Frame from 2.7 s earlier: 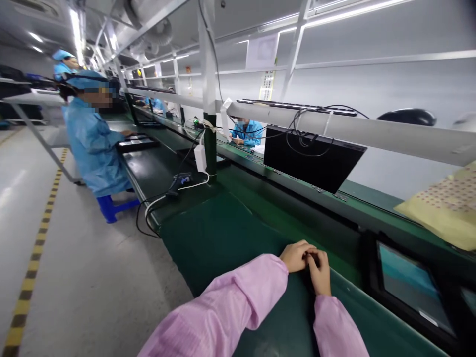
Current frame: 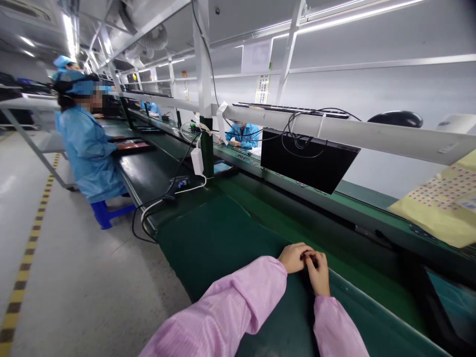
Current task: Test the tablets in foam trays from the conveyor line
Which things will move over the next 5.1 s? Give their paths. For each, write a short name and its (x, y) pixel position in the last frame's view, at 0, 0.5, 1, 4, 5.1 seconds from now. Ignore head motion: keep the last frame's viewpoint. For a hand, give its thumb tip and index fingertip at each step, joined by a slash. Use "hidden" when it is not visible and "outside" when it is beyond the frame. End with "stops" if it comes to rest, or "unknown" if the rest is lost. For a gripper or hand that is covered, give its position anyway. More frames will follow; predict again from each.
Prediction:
tablet with dark casing: (220, 168) (220, 168) (220, 168) (365, 335) (325, 334)
black foam tray: (216, 169) (216, 169) (216, 169) outside outside
right hand: (307, 256)/(306, 256) (307, 256)/(306, 256) (307, 255)/(306, 256) outside (392, 346)/(395, 328)

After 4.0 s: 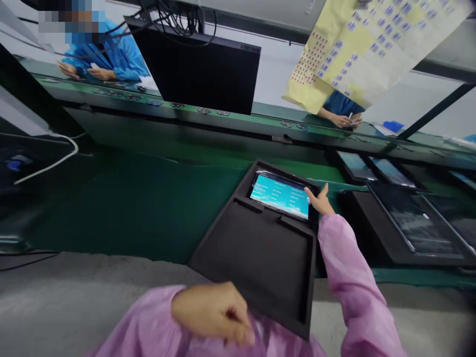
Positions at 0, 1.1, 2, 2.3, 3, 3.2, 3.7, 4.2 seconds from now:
tablet with dark casing: (280, 195) (259, 205) stops
black foam tray: (264, 241) (260, 252) stops
right hand: (302, 188)/(326, 186) (291, 191)/(293, 183) (239, 205)/(235, 187) (272, 221)/(265, 206) (296, 219)/(291, 207) (287, 204)/(288, 187) (240, 241)/(236, 219) (241, 240)/(236, 221)

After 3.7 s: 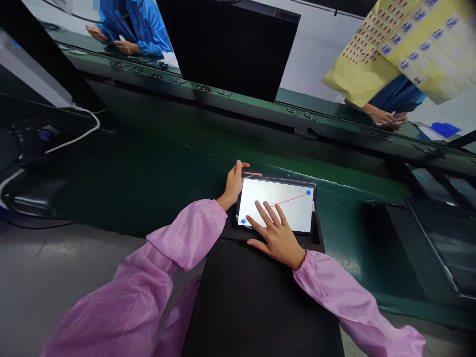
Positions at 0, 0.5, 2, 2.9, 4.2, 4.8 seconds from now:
right hand: (249, 240)/(247, 216) (249, 240)/(247, 219) (255, 218)/(249, 198) (259, 249)/(254, 226) (281, 230)/(278, 214) (321, 214)/(346, 193)

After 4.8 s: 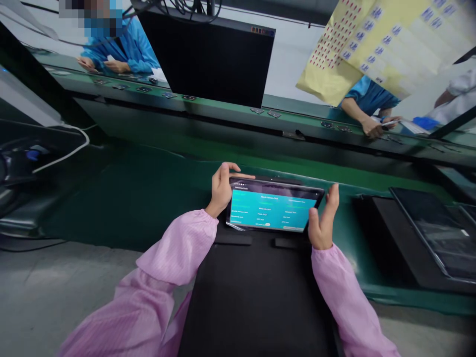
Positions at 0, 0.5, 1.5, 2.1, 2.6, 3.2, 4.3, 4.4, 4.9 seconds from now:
tablet with dark casing: (274, 206) (275, 211) (285, 240) (275, 214) (273, 209) (282, 259) (262, 208) (262, 211) (262, 213)
left hand: (225, 162)/(235, 172) (245, 212)/(235, 187) (245, 245)/(234, 212) (246, 224)/(231, 191) (241, 216)/(230, 187) (232, 269)/(232, 242) (236, 193)/(232, 188) (238, 204)/(228, 188) (231, 219)/(211, 194)
right hand: (309, 210)/(329, 188) (300, 217)/(318, 195) (291, 250)/(324, 223) (293, 227)/(315, 204) (296, 215)/(314, 195) (304, 270)/(318, 249) (294, 197)/(305, 184) (299, 201)/(321, 180) (312, 235)/(326, 216)

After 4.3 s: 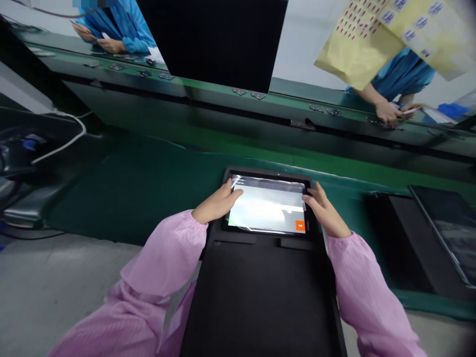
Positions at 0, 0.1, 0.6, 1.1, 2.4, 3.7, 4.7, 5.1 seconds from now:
tablet with dark casing: (268, 204) (268, 208) (268, 210) (271, 193) (306, 139) outside stops
black foam tray: (266, 258) (266, 258) (266, 258) (266, 237) (284, 137) (446, 87) stops
left hand: (241, 190)/(236, 182) (243, 201)/(232, 183) (235, 216)/(214, 189) (222, 248)/(211, 214) (252, 152)/(248, 148) (317, 134)/(337, 127) (292, 140)/(312, 146) (298, 144)/(313, 147)
right hand: (303, 194)/(315, 180) (309, 199)/(334, 176) (321, 236)/(337, 215) (312, 275)/(333, 250) (294, 173)/(299, 166) (345, 135)/(330, 128) (394, 149)/(347, 155) (379, 150)/(335, 159)

